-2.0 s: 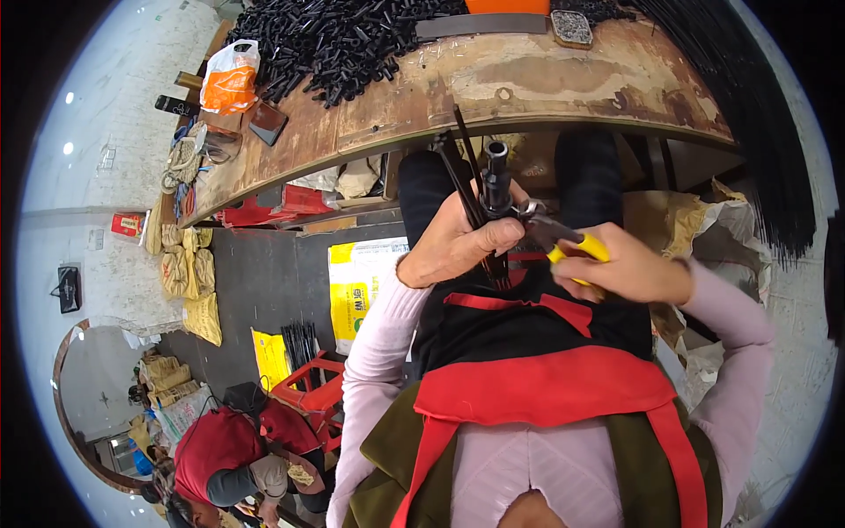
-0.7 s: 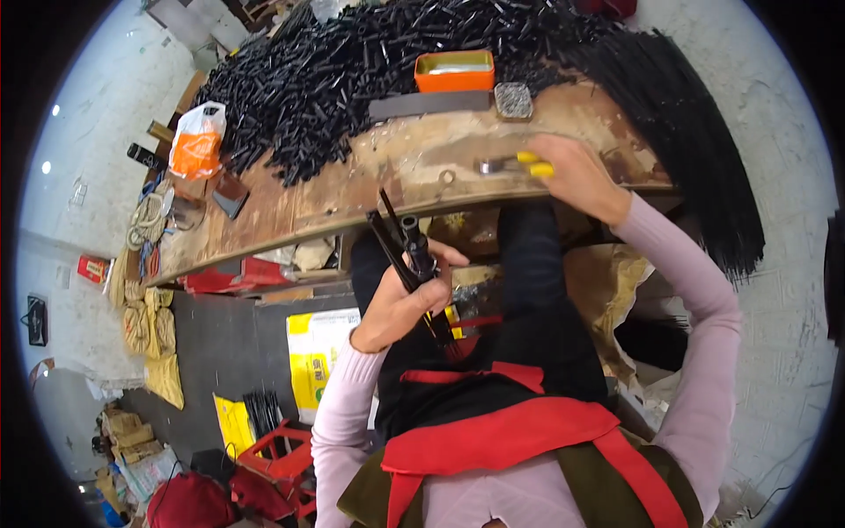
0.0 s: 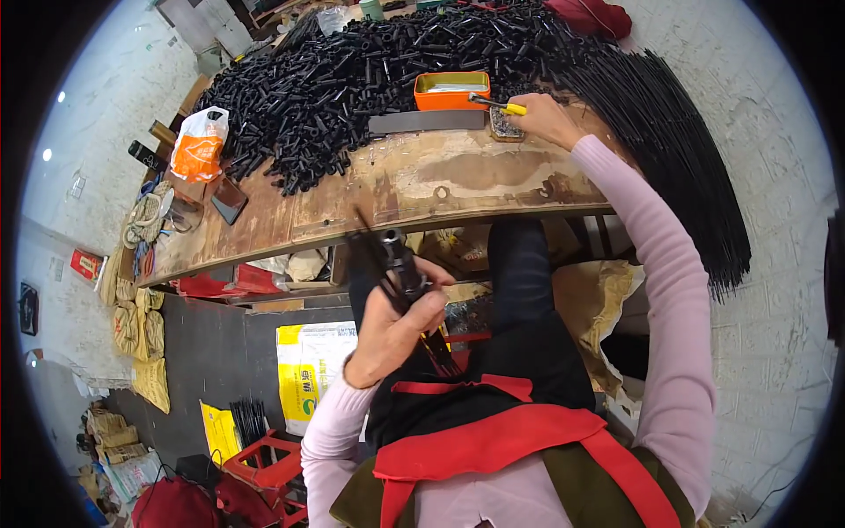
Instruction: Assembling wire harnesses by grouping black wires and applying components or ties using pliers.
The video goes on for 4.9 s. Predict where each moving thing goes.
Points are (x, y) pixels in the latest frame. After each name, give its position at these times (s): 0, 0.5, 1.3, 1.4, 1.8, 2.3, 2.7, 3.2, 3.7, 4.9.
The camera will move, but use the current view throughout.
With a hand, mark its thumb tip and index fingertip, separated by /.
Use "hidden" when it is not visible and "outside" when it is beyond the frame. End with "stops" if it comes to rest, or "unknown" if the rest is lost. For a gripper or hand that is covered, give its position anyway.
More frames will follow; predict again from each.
yellow-handled pliers: (503, 106) (518, 211) (534, 263) (538, 274) (534, 291) (520, 289) (522, 291) (511, 285) (480, 259) (489, 284)
bundle of black ribs with plastic hub: (407, 288) (414, 301) (402, 319) (407, 318) (425, 319) (417, 320) (421, 315) (411, 311) (392, 299) (388, 297)
left hand: (445, 292)/(447, 281) (446, 302)/(446, 297) (427, 325)/(444, 280) (434, 325)/(450, 283) (443, 344)/(469, 288) (435, 336)/(464, 284) (445, 331)/(465, 283) (439, 323)/(457, 276) (412, 308)/(433, 262) (402, 305)/(429, 259)
right hand: (510, 120)/(514, 112) (484, 258)/(480, 251) (478, 299)/(481, 292) (477, 305)/(482, 297) (472, 323)/(480, 302) (461, 326)/(469, 299) (462, 324)/(470, 298) (457, 314)/(461, 298) (436, 301)/(438, 281) (431, 298)/(435, 283)

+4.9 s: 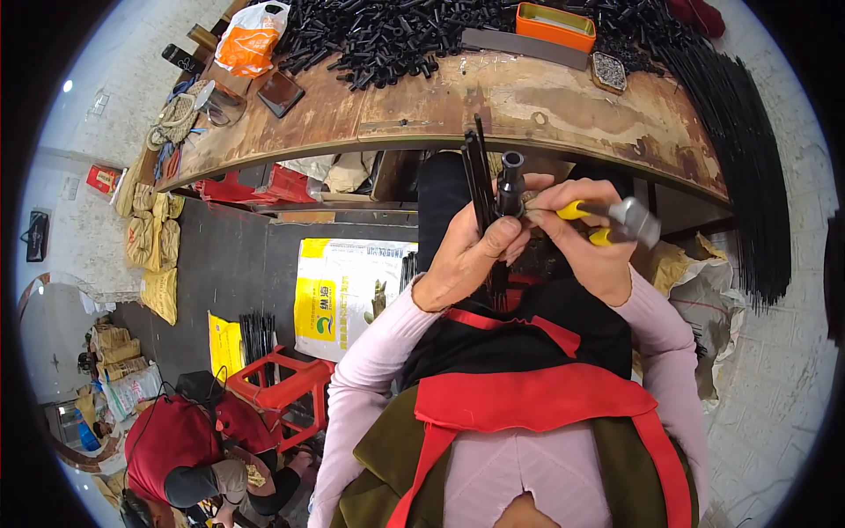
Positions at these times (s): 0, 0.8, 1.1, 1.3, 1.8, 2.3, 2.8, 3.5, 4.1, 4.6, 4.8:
yellow-handled pliers: (610, 220) (602, 189) (604, 192) (608, 207) (595, 210) (577, 238) (584, 236) (580, 226) (611, 118) stops
bundle of black ribs with plastic hub: (494, 209) (492, 206) (492, 206) (491, 203) (484, 198) (485, 195) (488, 205) (494, 206) (388, 193) (581, 214) (511, 239)
left hand: (519, 219)/(540, 179) (514, 213)/(539, 176) (514, 214)/(539, 178) (514, 210)/(537, 175) (504, 203)/(530, 165) (488, 188)/(530, 176) (497, 209)/(530, 206) (508, 210)/(530, 206) (242, 187)/(275, 165) (477, 206)/(510, 225) (503, 215)/(517, 208)
right hand: (540, 221)/(555, 204) (540, 206)/(548, 192) (541, 208)/(548, 201) (534, 211)/(547, 194) (525, 205)/(543, 184) (572, 249)/(575, 249) (568, 250)/(573, 252) (579, 243)/(585, 232) (513, 289)/(499, 268) (671, 248)/(693, 204) (521, 248)/(526, 209)

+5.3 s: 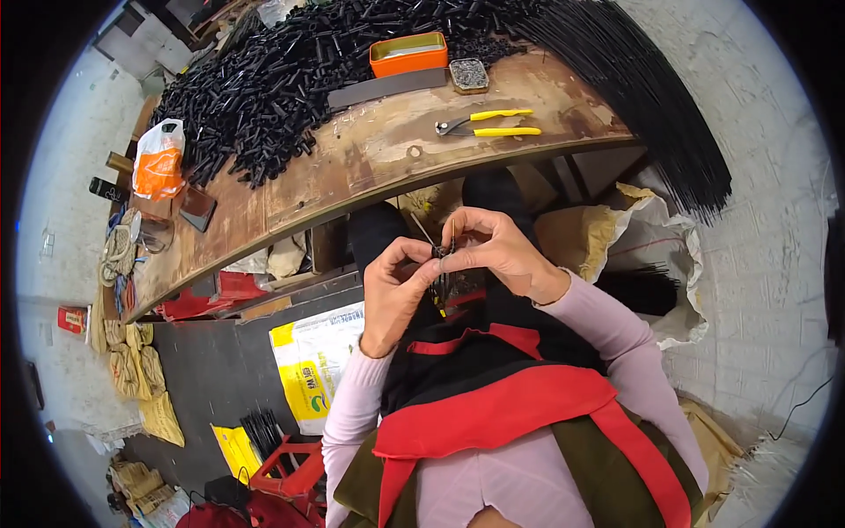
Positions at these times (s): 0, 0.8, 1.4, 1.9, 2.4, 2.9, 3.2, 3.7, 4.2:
bundle of black ribs with plastic hub: (446, 271) (424, 276) (443, 246) (461, 243) (458, 241) (438, 228) (435, 225) (434, 233) (447, 239)
small black plastic cap: hidden hidden hidden hidden hidden hidden hidden (497, 50) (464, 181)
left hand: (439, 264)/(431, 255) (429, 269)/(418, 258) (443, 248)/(438, 238) (463, 244)/(462, 237) (460, 242)/(458, 237) (443, 223)/(439, 220) (438, 221)/(435, 217) (438, 222)/(435, 220) (463, 218)/(469, 196)
right hand: (444, 267)/(448, 244) (450, 277)/(448, 244) (493, 110)/(455, 113) (487, 85)/(456, 84) (482, 86)/(471, 92) (506, 58)/(497, 48) (505, 63)/(490, 52) (500, 62)/(498, 52) (464, 170)/(452, 177)

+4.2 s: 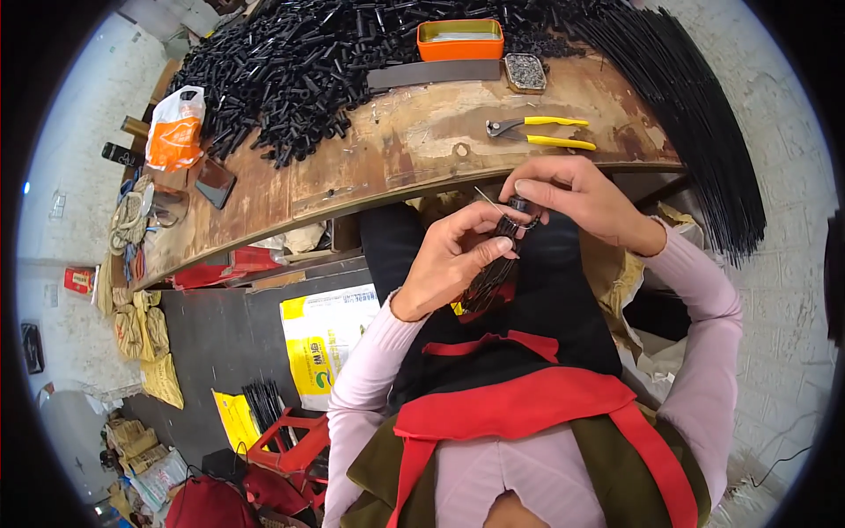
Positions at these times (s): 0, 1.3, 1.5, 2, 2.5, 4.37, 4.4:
bundle of black ribs with plastic hub: (494, 264) (506, 282) (505, 279) (502, 275) (524, 276) (402, 275) (405, 273)
small black plastic cap: (520, 205) (533, 232) (530, 229) (523, 226) (557, 236) (350, 217) (357, 215)
left hand: (514, 246)/(523, 220) (521, 260)/(527, 240) (519, 256)/(524, 236) (515, 251)/(518, 233) (532, 244)/(540, 238) (368, 227)/(370, 201) (371, 225)/(375, 201)
right hand: (524, 194)/(507, 197) (543, 233)/(538, 220) (539, 231)/(535, 218) (537, 231)/(532, 218) (559, 254)/(559, 222) (420, 260)/(419, 255) (422, 261)/(421, 255)

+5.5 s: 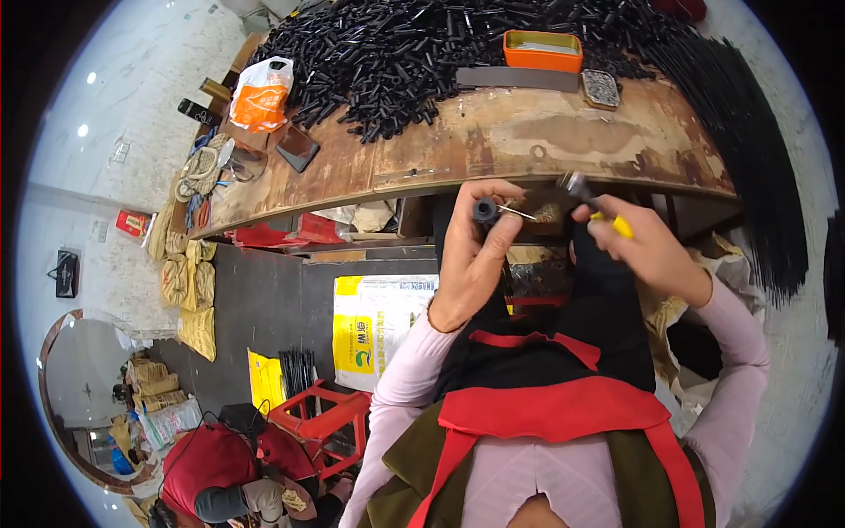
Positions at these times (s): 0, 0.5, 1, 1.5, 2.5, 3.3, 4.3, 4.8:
yellow-handled pliers: (601, 207) (589, 252) (579, 252) (566, 250) (594, 261) (588, 298) (585, 273) (603, 96)
bundle of black ribs with plastic hub: (499, 251) (502, 280) (492, 275) (502, 284) (521, 267) (522, 277) (522, 272) (524, 226)
small black plastic cap: (485, 210) (494, 242) (481, 239) (498, 250) (518, 236) (519, 246) (518, 248) (517, 201)
left hand: (517, 218)/(514, 201) (527, 245)/(525, 224) (514, 250)/(505, 248) (534, 267)/(537, 216) (552, 259)/(561, 222) (538, 272)/(556, 231) (539, 260)/(541, 241) (539, 208)/(542, 185)
right hand: (601, 223)/(590, 205) (608, 255)/(589, 206) (601, 267)/(580, 227) (581, 243)/(560, 198) (609, 301)/(606, 261) (612, 348)/(578, 320) (587, 289)/(600, 286) (626, 103)/(620, 95)

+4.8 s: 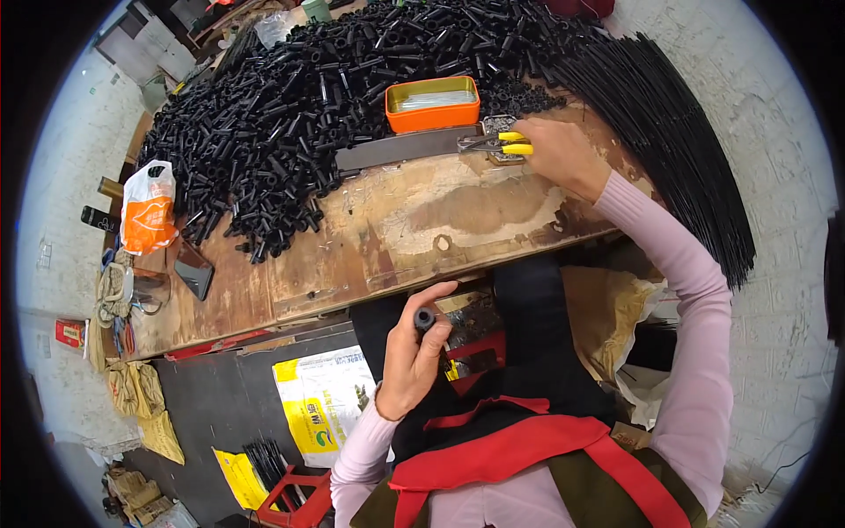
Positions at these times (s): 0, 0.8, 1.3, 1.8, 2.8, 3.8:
yellow-handled pliers: (502, 143) (537, 104) (532, 259) (545, 288) (535, 327) (509, 357)
bundle of black ribs with plastic hub: (437, 346) (439, 399) (430, 393) (456, 399) (460, 414) (445, 400)
small black plastic cap: (424, 319) (434, 378) (428, 370) (455, 352) (454, 363) (435, 346)
left hand: (449, 323)/(448, 290) (460, 386)/(457, 342) (437, 385)/(446, 329) (457, 366)/(475, 315) (456, 381)/(479, 320) (431, 359)/(460, 345)
right hand: (529, 145)/(522, 137) (510, 128)/(507, 126) (496, 294)/(489, 270) (501, 334)/(498, 324) (483, 367)/(480, 355) (518, 380)/(502, 359)

